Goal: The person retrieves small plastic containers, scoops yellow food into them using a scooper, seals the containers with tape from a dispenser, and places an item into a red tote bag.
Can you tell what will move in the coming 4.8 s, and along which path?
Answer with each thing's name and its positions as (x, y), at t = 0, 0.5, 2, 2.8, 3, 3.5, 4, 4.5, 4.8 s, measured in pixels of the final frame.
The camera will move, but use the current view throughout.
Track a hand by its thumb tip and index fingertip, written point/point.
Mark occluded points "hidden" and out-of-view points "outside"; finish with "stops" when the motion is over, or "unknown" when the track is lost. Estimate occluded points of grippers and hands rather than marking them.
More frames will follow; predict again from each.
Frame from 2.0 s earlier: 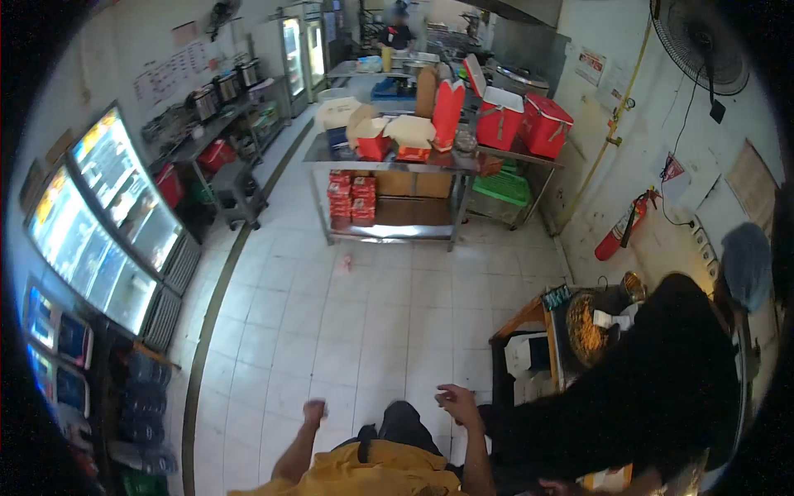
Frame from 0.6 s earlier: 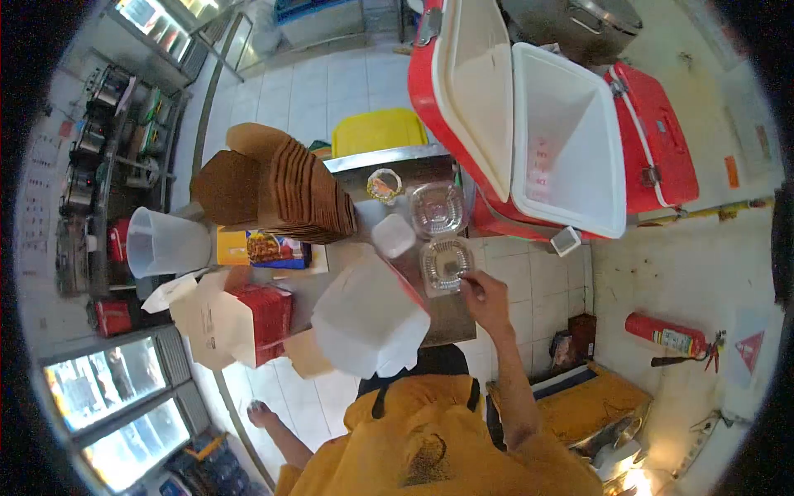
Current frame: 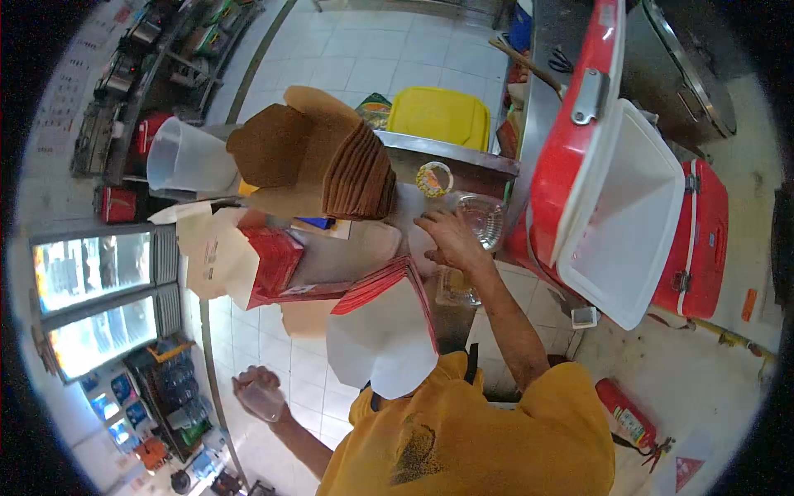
small clear plastic container: (261, 399) (316, 389) (205, 373) (203, 376) (205, 376) (209, 397) (207, 458) outside outside
small clear plastic container: hidden hidden (193, 335) (185, 340) (187, 341) (187, 365) (197, 449) outside outside
small clear plastic lid: hidden hidden hidden (417, 229) (387, 236) (246, 293) hidden hidden hidden
small clear plastic lid: hidden hidden hidden (401, 233) (366, 242) (210, 308) hidden hidden hidden
left hand: (229, 381)/(250, 382) (278, 377)/(308, 352) (196, 344)/(193, 345) (186, 357)/(186, 347) (188, 358)/(188, 348) (191, 381)/(186, 375) (205, 457)/(198, 453) outside outside
right hand: (438, 251)/(422, 224) (436, 227)/(427, 216) (241, 302)/(242, 294) (402, 233)/(400, 213) (363, 243)/(365, 226) (213, 331)/(196, 284) (199, 418)/(204, 404) outside/(228, 490) outside

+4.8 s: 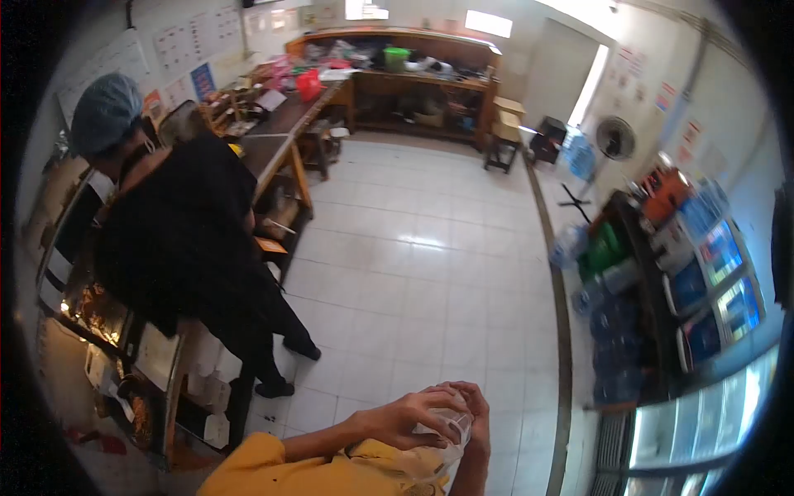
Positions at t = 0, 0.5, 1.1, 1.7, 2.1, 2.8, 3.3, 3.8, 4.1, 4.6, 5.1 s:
small clear plastic container: (424, 461) (349, 168) (304, 122) (262, 140) stops
small clear plastic container: (447, 428) (336, 167) (297, 124) (259, 146) (273, 134) (246, 161) (238, 164) (238, 168) (238, 170) (226, 158) (230, 161)
small clear plastic lid: hidden (377, 159) (333, 97) (259, 140) stops
small clear plastic lid: hidden (380, 161) (334, 99) (271, 129) stops
lime green scooper: hidden hidden (219, 168) (219, 168) (219, 168) (219, 167) (220, 150) (222, 163) (215, 168) stops
left hand: (443, 449)/(458, 443) (339, 155)/(341, 155) (297, 119)/(298, 122) (261, 143)/(258, 146) (275, 131)/(273, 130) (243, 160)/(241, 159) (236, 164)/(224, 169) (235, 167)/(225, 174) (234, 166)/(229, 174) (218, 157)/(219, 160) (221, 161)/(224, 164)
right hand: (443, 415)/(453, 385) (385, 147)/(374, 149) (331, 95)/(330, 95) (266, 127)/(265, 129) (255, 119)/(253, 118) (225, 160)/(226, 161) (225, 150)/(227, 150) (227, 162)/(230, 161) stops

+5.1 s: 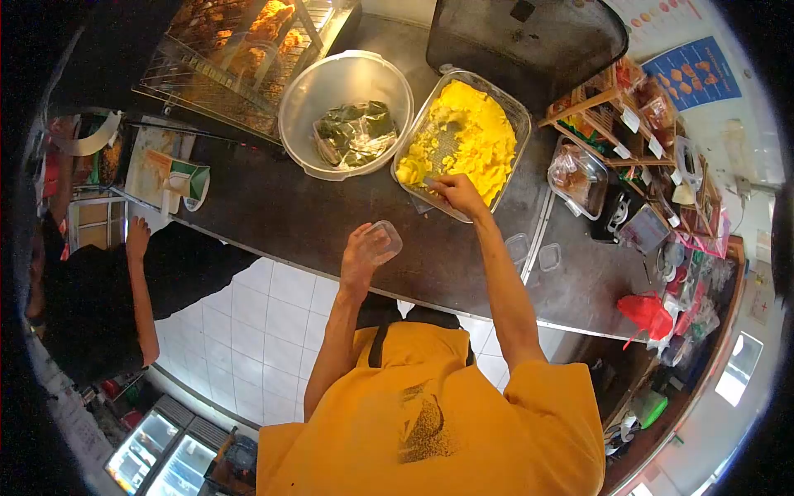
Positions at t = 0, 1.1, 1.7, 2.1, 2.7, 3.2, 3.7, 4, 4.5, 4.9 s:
small clear plastic container: (499, 270) (499, 270) (499, 270) (499, 271) (500, 272) (500, 273) (492, 273) (436, 278) (379, 264) (378, 252)
small clear plastic container: (380, 242) (376, 223) (446, 195) (451, 199) (421, 245) (433, 244) stops
lime green scooper: (418, 175) (422, 174) (459, 189) (464, 199) (442, 162) (536, 197) (523, 211) (473, 175) (459, 173) (435, 171)
left hand: (358, 232)/(371, 224) (355, 217)/(364, 209) (437, 180)/(448, 178) (434, 187)/(447, 185) (409, 236)/(410, 231) (515, 256)/(508, 237) (498, 273)/(495, 253) (427, 274)/(433, 261) (364, 257)/(368, 243) (361, 243)/(366, 228)
right hand: (432, 185)/(430, 189) (440, 185)/(436, 190) (467, 231)/(468, 215) (474, 238)/(475, 227) (447, 179)/(448, 182) (554, 220)/(546, 217) (538, 229)/(531, 225) (468, 200)/(470, 197) (453, 186)/(455, 187) (436, 185)/(438, 187)

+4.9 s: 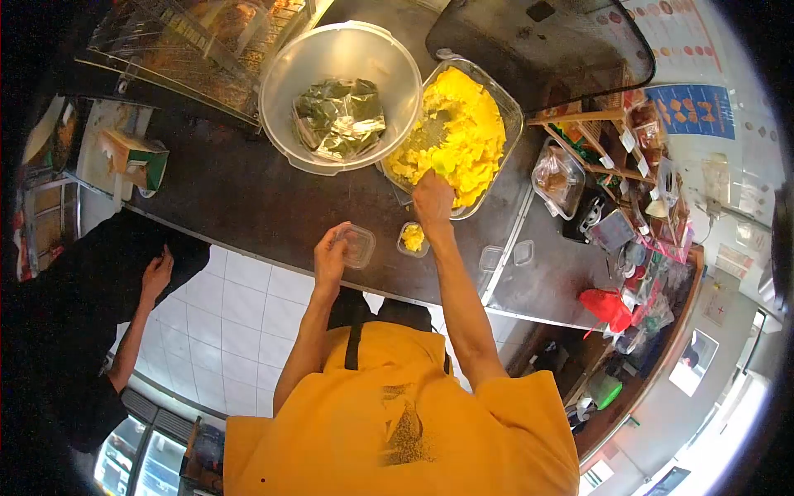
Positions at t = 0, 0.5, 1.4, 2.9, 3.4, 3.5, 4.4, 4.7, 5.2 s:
small clear plastic container: (356, 246) (375, 220) (426, 185) (400, 172) (383, 199) (404, 233) (427, 245) stops
small clear plastic lid: (491, 257) (491, 257) (491, 257) (491, 257) (491, 257) (486, 256) (449, 255) (442, 247) (431, 247)
lime green scooper: (428, 166) (404, 166) (457, 182) (442, 161) (429, 146) stops
left hand: (344, 240)/(348, 223) (362, 215)/(365, 197) (430, 176)/(432, 164) (395, 170)/(401, 155) (421, 206)/(428, 191) (443, 236)/(449, 222) (469, 267)/(462, 255) (473, 267)/(466, 256) (473, 265)/(473, 252)
right hand: (425, 180)/(426, 181) (418, 179)/(415, 189) (470, 229)/(473, 210) (452, 199)/(451, 188) (460, 189)/(470, 173) (495, 225)/(504, 212) (487, 266)/(492, 262) (482, 263)/(483, 261) (485, 264)/(492, 251)

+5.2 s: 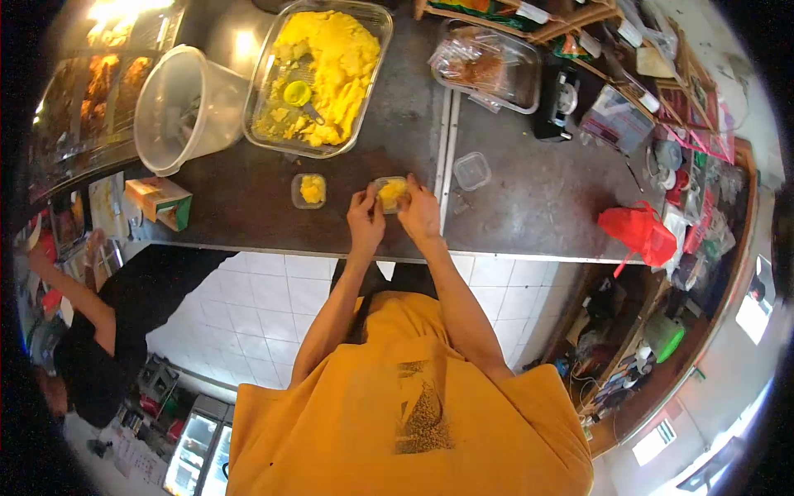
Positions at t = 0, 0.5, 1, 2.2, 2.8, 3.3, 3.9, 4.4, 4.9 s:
small clear plastic container: (392, 195) (397, 198) (397, 198) (397, 198) (397, 198) (397, 198) (394, 191) (522, 190) (558, 199)
small clear plastic container: (309, 190) (309, 190) (308, 192) hidden (326, 200) (326, 200) (329, 200) (479, 191) (511, 190)
small clear plastic lid: (392, 193) (396, 197) (396, 197) (396, 197) (396, 197) (396, 197) (395, 190) (520, 188) (556, 197)
small clear plastic lid: (471, 171) (456, 167) (307, 190) hidden (327, 199) (327, 199) (330, 199) (477, 190) (489, 189)
small plastic sachet of green sauce: hidden hidden hidden (219, 114) (385, 191) (398, 202) (397, 193) (542, 193) (557, 202)
small plastic sachet of green sauce: hidden hidden hidden hidden hidden (175, 100) (329, 196) (483, 191) (518, 188)
left hand: (380, 201)/(376, 185) (337, 217)/(333, 206) (292, 202)/(286, 192) (226, 231)/(223, 220) (227, 95)/(228, 92) (169, 106)/(171, 87) (335, 211)/(330, 172) (486, 211)/(488, 170) (561, 150)/(544, 147)
right hand: (404, 197)/(413, 179) (437, 179)/(449, 160) (309, 195)/(309, 172) (223, 118)/(222, 116) (391, 199)/(403, 182) (415, 197)/(420, 193) (385, 196)/(416, 168) (528, 200)/(555, 180) (568, 121)/(563, 128)

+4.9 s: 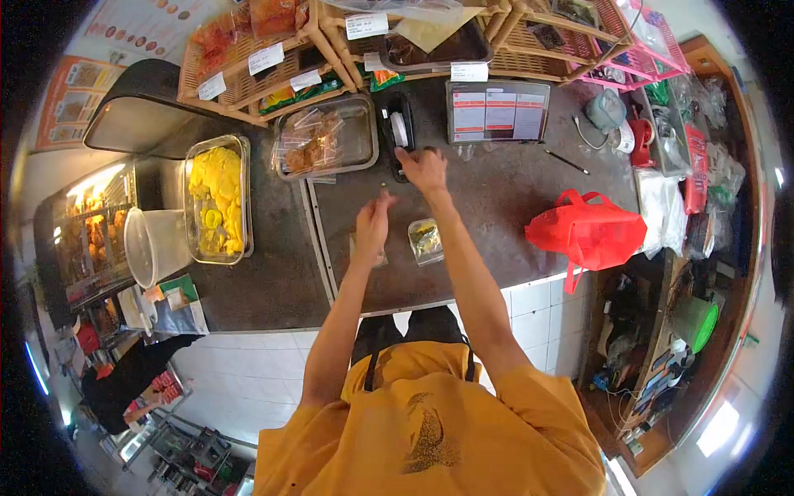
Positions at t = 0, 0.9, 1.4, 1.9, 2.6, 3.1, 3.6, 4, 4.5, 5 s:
small clear plastic container: (427, 241) (427, 241) (423, 242) (438, 257) stops
small clear plastic container: (368, 250) (368, 250) (368, 250) (368, 250) (368, 250) (368, 250) (368, 250) (352, 262) (320, 297) (413, 360)
small clear plastic lid: (427, 238) (427, 238) (424, 241) (438, 255) stops
small clear plastic lid: (347, 256) (368, 248) (368, 248) (368, 248) (368, 248) (368, 248) (368, 248) (352, 261) (321, 295) (413, 358)
small plastic sachet of green sauce: (427, 243) (427, 243) (419, 243) (437, 257) stops
small plastic sachet of green sauce: (368, 250) (368, 250) (368, 250) (368, 250) (368, 250) (368, 250) (368, 250) (348, 262) (316, 299) (412, 365)
strip of clear tape: hidden hidden hidden hidden (406, 196) (409, 232) (367, 246) (353, 260) (321, 291) (411, 352)
left hand: (388, 194)/(389, 194) (428, 202)/(424, 198) (423, 221)/(423, 215) (436, 235)/(431, 218) (380, 161)/(411, 182) (408, 193)/(400, 190) (369, 222)/(363, 213) (345, 246)/(356, 246) (313, 285)/(328, 278) (401, 334)/(406, 331)
right hand: (399, 154)/(407, 162) (435, 270)/(430, 282) (437, 255)/(436, 257) (443, 261)/(452, 251) (408, 207)/(412, 202) (413, 272)/(414, 281) (370, 268)/(369, 276) (366, 276)/(368, 271) (348, 309)/(349, 304) (406, 366)/(409, 339)

